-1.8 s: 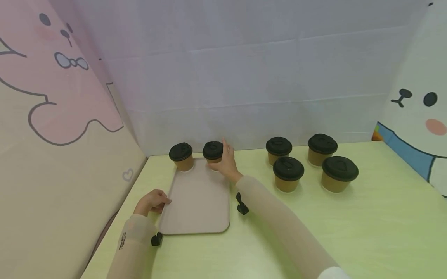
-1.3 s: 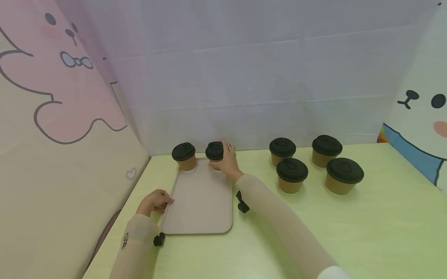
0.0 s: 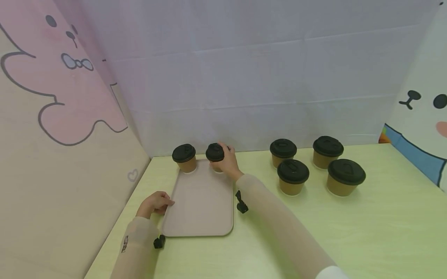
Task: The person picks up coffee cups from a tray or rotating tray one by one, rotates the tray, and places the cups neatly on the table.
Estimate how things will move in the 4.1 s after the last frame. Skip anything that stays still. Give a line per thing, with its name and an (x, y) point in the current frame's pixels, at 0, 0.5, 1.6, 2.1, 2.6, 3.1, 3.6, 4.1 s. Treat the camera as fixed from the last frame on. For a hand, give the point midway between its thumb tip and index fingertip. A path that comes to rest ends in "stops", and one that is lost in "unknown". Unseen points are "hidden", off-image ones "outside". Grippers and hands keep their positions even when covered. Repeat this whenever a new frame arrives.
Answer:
brown paper coffee cup with black lid: (217, 156) (217, 156) (218, 155) (220, 153) (226, 151) (232, 151) (237, 151) (240, 151)
right hand: (214, 153) (213, 154) (214, 152) (215, 150) (221, 148) (226, 147) (232, 147) (235, 147)

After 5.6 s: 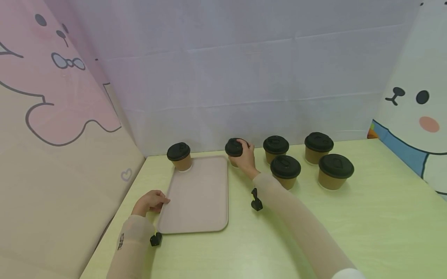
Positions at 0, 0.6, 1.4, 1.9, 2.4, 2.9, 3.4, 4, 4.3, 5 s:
right hand: (232, 148) (232, 148) (231, 147) (232, 143) (229, 142) (223, 142) (215, 144) (201, 149) (195, 152) (185, 157)

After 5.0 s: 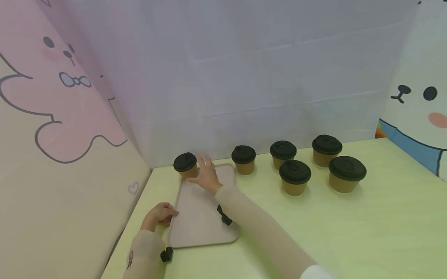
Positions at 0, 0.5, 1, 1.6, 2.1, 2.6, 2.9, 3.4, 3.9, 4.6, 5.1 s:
brown paper coffee cup with black lid: (186, 167) (186, 167) (185, 166) (185, 166) (185, 166) (186, 166) (186, 166) (184, 163) (185, 167) (200, 164) (214, 164)
right hand: (192, 166) (188, 164) (186, 164) (184, 166) (183, 166) (183, 166) (183, 166) (181, 163) (183, 168) (197, 166) (212, 166)

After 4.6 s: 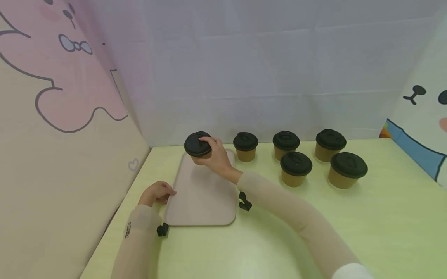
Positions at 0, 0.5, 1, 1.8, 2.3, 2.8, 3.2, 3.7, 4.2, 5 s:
brown paper coffee cup with black lid: (200, 148) (215, 150) (223, 151) (234, 156) (243, 163) (248, 166) (251, 169) stops
right hand: (197, 150) (212, 152) (221, 153) (232, 158) (241, 163) (247, 167) (250, 170) stops

